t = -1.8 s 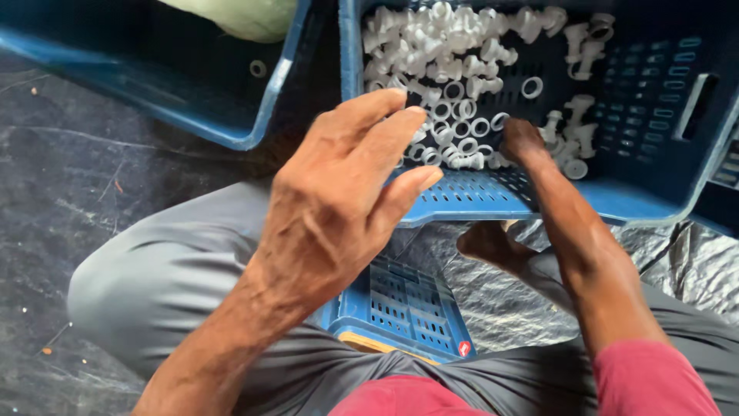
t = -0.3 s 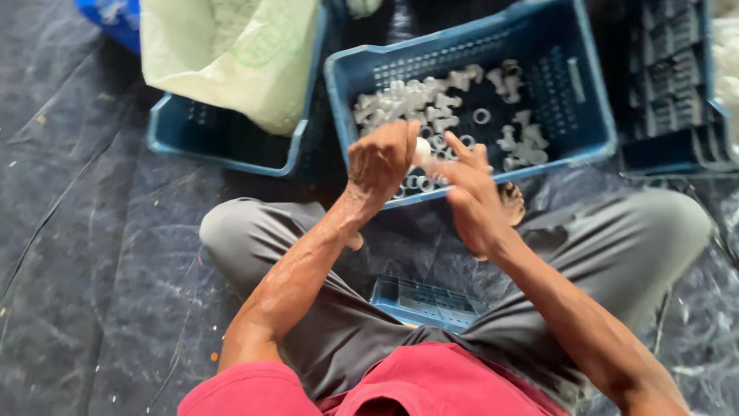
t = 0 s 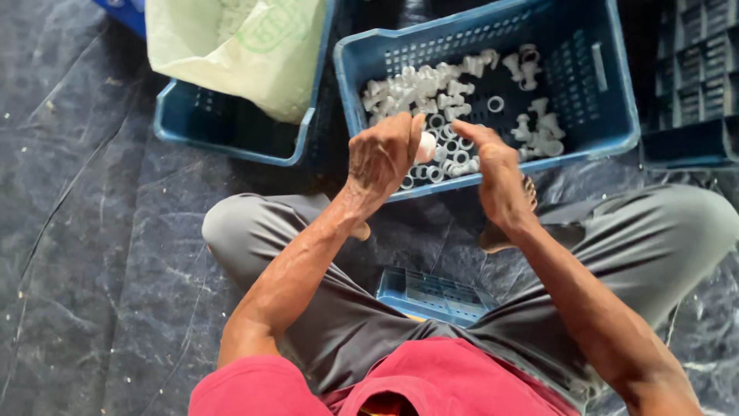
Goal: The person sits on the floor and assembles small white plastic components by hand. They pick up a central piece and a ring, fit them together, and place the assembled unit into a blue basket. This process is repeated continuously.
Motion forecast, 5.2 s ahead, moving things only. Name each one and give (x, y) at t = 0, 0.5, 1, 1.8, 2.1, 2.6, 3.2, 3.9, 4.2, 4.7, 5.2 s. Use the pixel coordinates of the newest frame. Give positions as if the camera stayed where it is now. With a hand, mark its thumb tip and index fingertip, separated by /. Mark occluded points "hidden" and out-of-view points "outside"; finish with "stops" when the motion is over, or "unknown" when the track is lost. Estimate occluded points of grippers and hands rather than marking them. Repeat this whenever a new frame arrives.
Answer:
white plastic fitting: (425, 146) (435, 152) (444, 163) hidden hidden hidden hidden hidden hidden hidden hidden
white plastic fitting: hidden hidden hidden hidden hidden hidden (505, 135) (460, 134) (451, 141) (431, 137) (428, 146)
left hand: (421, 121)/(404, 138) (435, 131)/(415, 139) (428, 145)/(431, 128) (394, 92)/(387, 80) (356, 79)/(350, 68) (360, 86)/(352, 79) (416, 106)/(409, 96) (448, 119)/(437, 130) (446, 114)/(434, 124) (426, 107)/(409, 127) (421, 121)/(406, 136)
right hand: (472, 140)/(453, 132) (463, 152)/(441, 120) (453, 161)/(448, 158) (524, 126)/(522, 123) (482, 175)/(478, 159) (488, 176)/(502, 173) (501, 88)/(482, 114) (484, 106)/(458, 124) (463, 124)/(448, 134) (469, 148)/(447, 147) (470, 119)/(451, 125)

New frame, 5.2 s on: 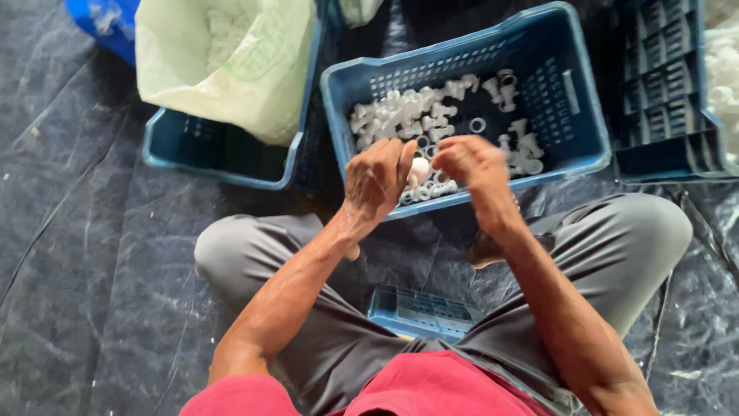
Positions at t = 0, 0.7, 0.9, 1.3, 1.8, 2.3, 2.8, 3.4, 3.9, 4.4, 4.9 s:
white plastic fitting: hidden hidden (442, 187) (442, 187) (454, 187) (414, 183) (434, 183) (423, 182) (402, 171) (388, 168) (389, 176)
left hand: (410, 148)/(396, 162) (411, 136)/(402, 122) (406, 140)/(393, 129) (405, 215)/(408, 201) (389, 215)/(403, 203) (422, 169)/(415, 171) (424, 158)/(413, 170) (419, 152)/(402, 169) (400, 144)/(384, 162) (383, 145)/(369, 162) (385, 150)/(369, 167)
right hand: (456, 145)/(439, 151) (620, 115)/(579, 119) (542, 123)/(531, 127) (463, 196)/(466, 191) (475, 195)/(466, 184) (429, 196)/(427, 173) (436, 161)/(422, 178) (436, 181)/(419, 176) (439, 202)/(418, 187) (444, 216)/(414, 209) (448, 197)/(420, 184)

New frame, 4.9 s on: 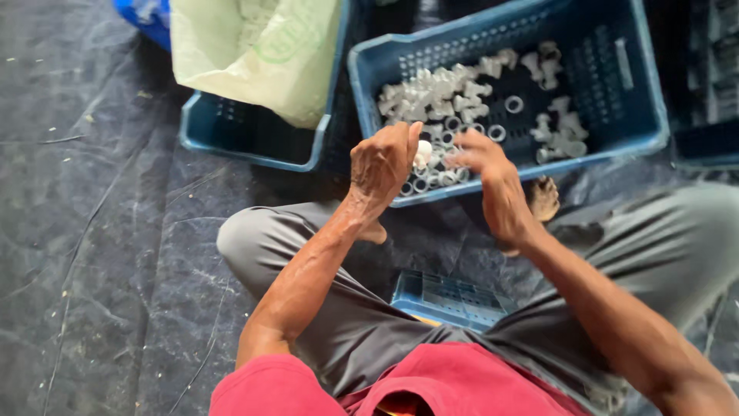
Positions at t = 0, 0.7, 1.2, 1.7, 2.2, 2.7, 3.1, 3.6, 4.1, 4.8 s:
white plastic fitting: (421, 154) (676, 63) hidden hidden hidden hidden hidden hidden hidden hidden
white plastic fitting: hidden hidden hidden hidden (439, 97) (447, 100) (315, 53) (471, 222) (494, 216) (423, 177)
left hand: (417, 128)/(400, 146) (424, 127)/(413, 106) (406, 98)/(402, 85) (369, 94)/(361, 80) (392, 97)/(387, 87) (380, 93)/(372, 86) (426, 111)/(419, 104) (461, 151)/(444, 168) (446, 160)/(431, 176) (418, 123)/(405, 144)
right hand: (484, 177)/(454, 164) (682, 78)/(657, 62) (616, 96)/(616, 96) (539, 135)/(539, 113) (537, 131)/(538, 126) (521, 176)/(517, 165) (485, 149)/(491, 139) (467, 181)/(461, 166) (481, 172)/(455, 152) (506, 193)/(477, 146)

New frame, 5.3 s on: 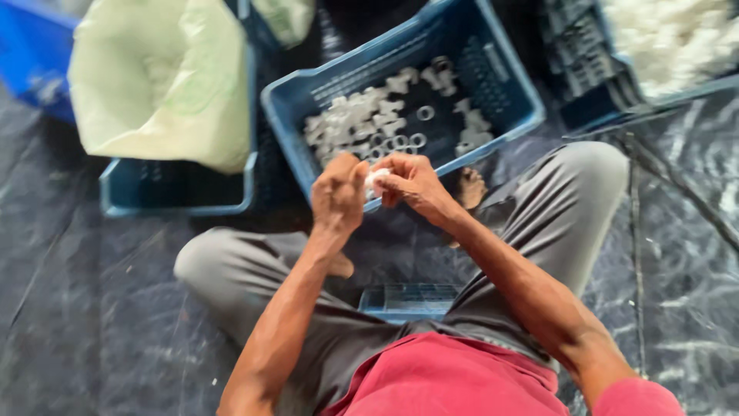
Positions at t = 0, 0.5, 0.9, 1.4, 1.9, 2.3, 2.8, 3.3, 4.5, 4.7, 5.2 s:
white plastic fitting: hidden hidden hidden hidden (454, 117) (397, 141) (370, 158) (365, 162) (411, 154) (589, 1) hidden
left hand: (366, 165)/(362, 172) (347, 143)/(343, 141) (323, 89)/(319, 93) (285, 96)/(273, 92) (311, 114)/(301, 116) (398, 162)/(385, 139) (354, 143)/(359, 155) (349, 142)/(356, 156) (354, 149)/(345, 131) (347, 145)/(337, 134) (301, 119)/(298, 118)
right hand: (380, 177)/(374, 176) (596, 83)/(568, 87) (480, 102)/(481, 91) (476, 158)/(467, 135) (444, 101)/(441, 106) (415, 123)/(401, 114) (380, 161)/(375, 144) (374, 181)/(373, 167) (429, 144)/(421, 144) (625, 66)/(565, 63) (482, 96)/(480, 97)

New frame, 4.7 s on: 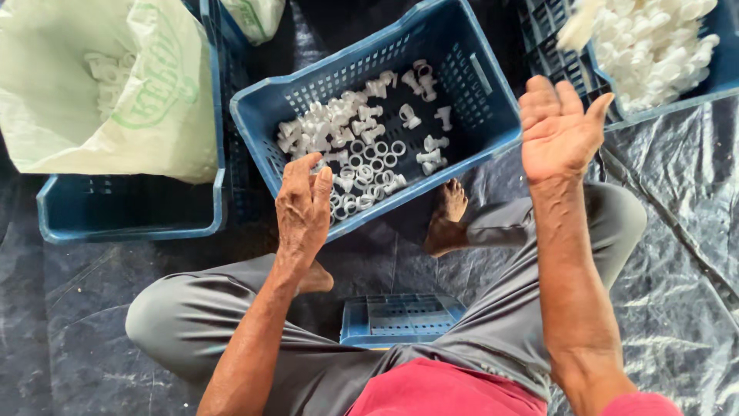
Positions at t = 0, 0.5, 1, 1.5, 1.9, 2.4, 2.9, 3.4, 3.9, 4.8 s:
white plastic fitting: (430, 158) (430, 158) (408, 151) (385, 142) (343, 178) (348, 191) (327, 184) (322, 187) (319, 194) (348, 198)
left hand: (328, 172)/(316, 157) (276, 148)/(272, 143) (230, 150)/(227, 148) (312, 165)/(319, 172) (330, 166)/(342, 167) (335, 168)/(333, 174) (317, 165)/(308, 173) (312, 167)/(305, 174) (308, 173)/(299, 179) (334, 182)/(333, 188)
right hand: (612, 94)/(552, 86) (466, 112)/(463, 112) (438, 174)/(435, 164) (389, 159)/(393, 140) (365, 197)/(364, 187) (356, 204)/(348, 183) (374, 213)/(369, 212) (383, 247)/(357, 223) (379, 226)/(351, 215) (348, 203)/(343, 198)

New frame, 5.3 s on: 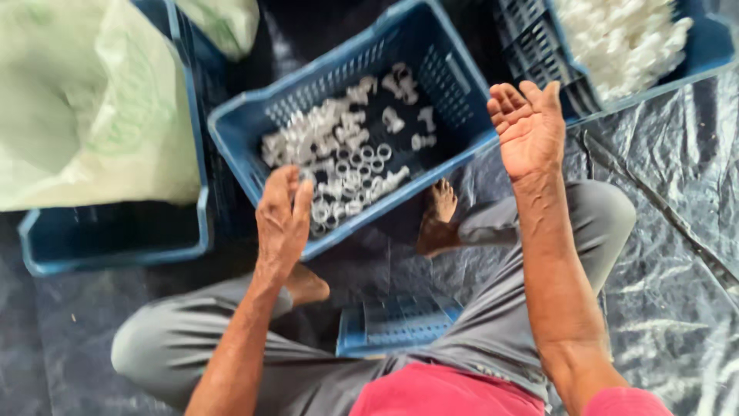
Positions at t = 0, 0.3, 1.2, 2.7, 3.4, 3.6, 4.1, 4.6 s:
white plastic fitting: (397, 177) (397, 177) (400, 170) (326, 205) (327, 210) (303, 203) (342, 211) hidden
left hand: (306, 182)/(294, 169) (282, 173)/(272, 163) (267, 177)/(263, 172) (329, 211)/(313, 202) (328, 214)/(315, 201) (310, 213)/(292, 209) (337, 226)/(326, 189) (310, 198)/(284, 169)
right hand: (564, 79)/(519, 82) (441, 123)/(441, 121) (419, 175)/(415, 170) (372, 222)/(363, 224) (344, 218)/(331, 185) (350, 247)/(341, 228) (346, 201)/(339, 198) (569, 82)/(532, 77)

